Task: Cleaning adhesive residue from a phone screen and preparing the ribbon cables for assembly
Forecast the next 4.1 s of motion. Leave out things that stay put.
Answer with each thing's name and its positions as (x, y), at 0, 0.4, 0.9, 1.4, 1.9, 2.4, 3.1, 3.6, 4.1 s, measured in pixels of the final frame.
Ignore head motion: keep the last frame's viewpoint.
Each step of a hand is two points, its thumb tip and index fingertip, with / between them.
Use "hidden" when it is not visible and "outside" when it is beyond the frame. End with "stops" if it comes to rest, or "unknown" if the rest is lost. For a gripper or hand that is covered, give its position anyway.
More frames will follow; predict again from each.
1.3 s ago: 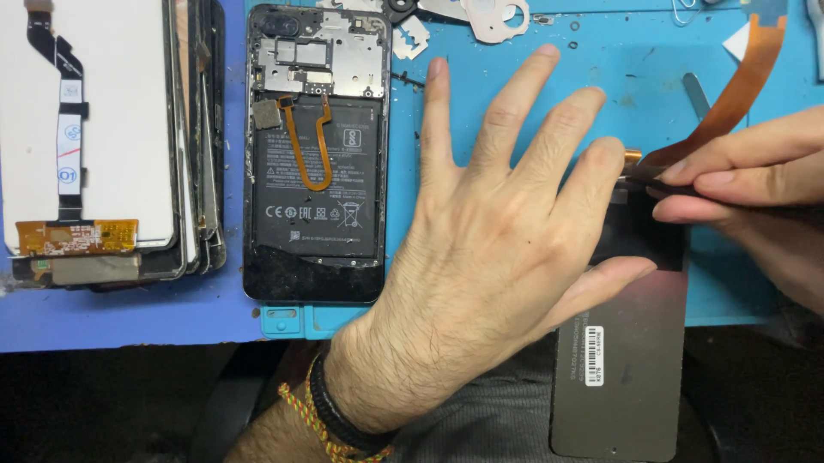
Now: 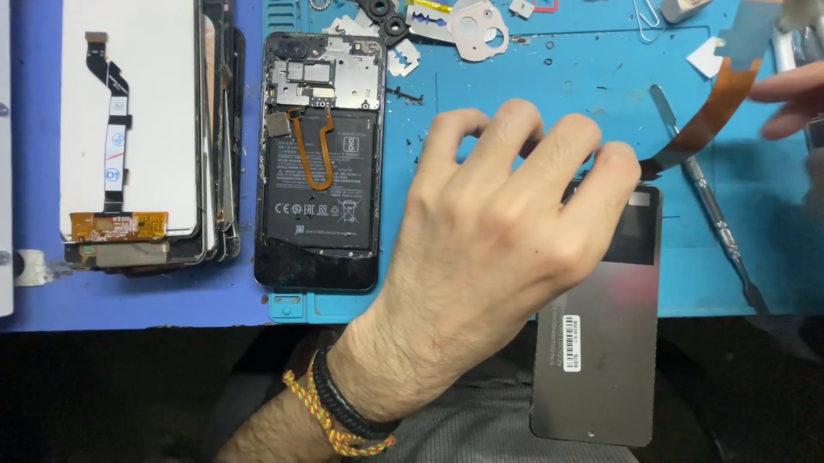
black tweezers: hidden (775, 144) (754, 149) (753, 148) (752, 147) (749, 147) (740, 146) (751, 136) (753, 132)
left hand: (551, 138)/(579, 187) (598, 134)/(584, 202) (590, 138)/(584, 199) (468, 80)/(418, 151) (577, 189)/(533, 168) (590, 172)/(552, 180) (482, 101)/(462, 112) (466, 123)/(522, 94) (545, 135)/(584, 133)
right hand: (755, 118)/(720, 102) (627, 162)/(646, 157) (633, 161)/(648, 165) (634, 167)/(638, 160) (635, 166)/(640, 163) (638, 163)/(643, 159) (637, 159)/(643, 162) (648, 143)/(643, 144) (651, 144)/(643, 137)

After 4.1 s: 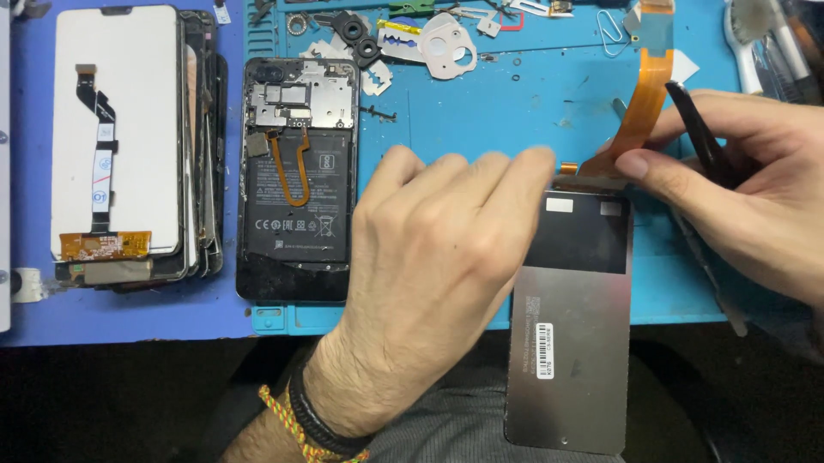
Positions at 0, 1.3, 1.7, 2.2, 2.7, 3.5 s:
phone screen with orange ribbon cable: (569, 315) (578, 319) (579, 317) (577, 317) (646, 199) (599, 192)
black tweezers: (706, 141) (801, 222) stops
left hand: (503, 149)/(540, 146) (605, 303)/(591, 182) (574, 256)/(562, 191) (538, 386)/(539, 382) (610, 356)/(596, 274) (558, 308)/(523, 234)
right hand: (619, 152)/(612, 146) (756, 212)/(786, 156) (611, 184)/(613, 172) (613, 180)/(627, 189) (709, 79)/(732, 90) (672, 126)/(701, 112)

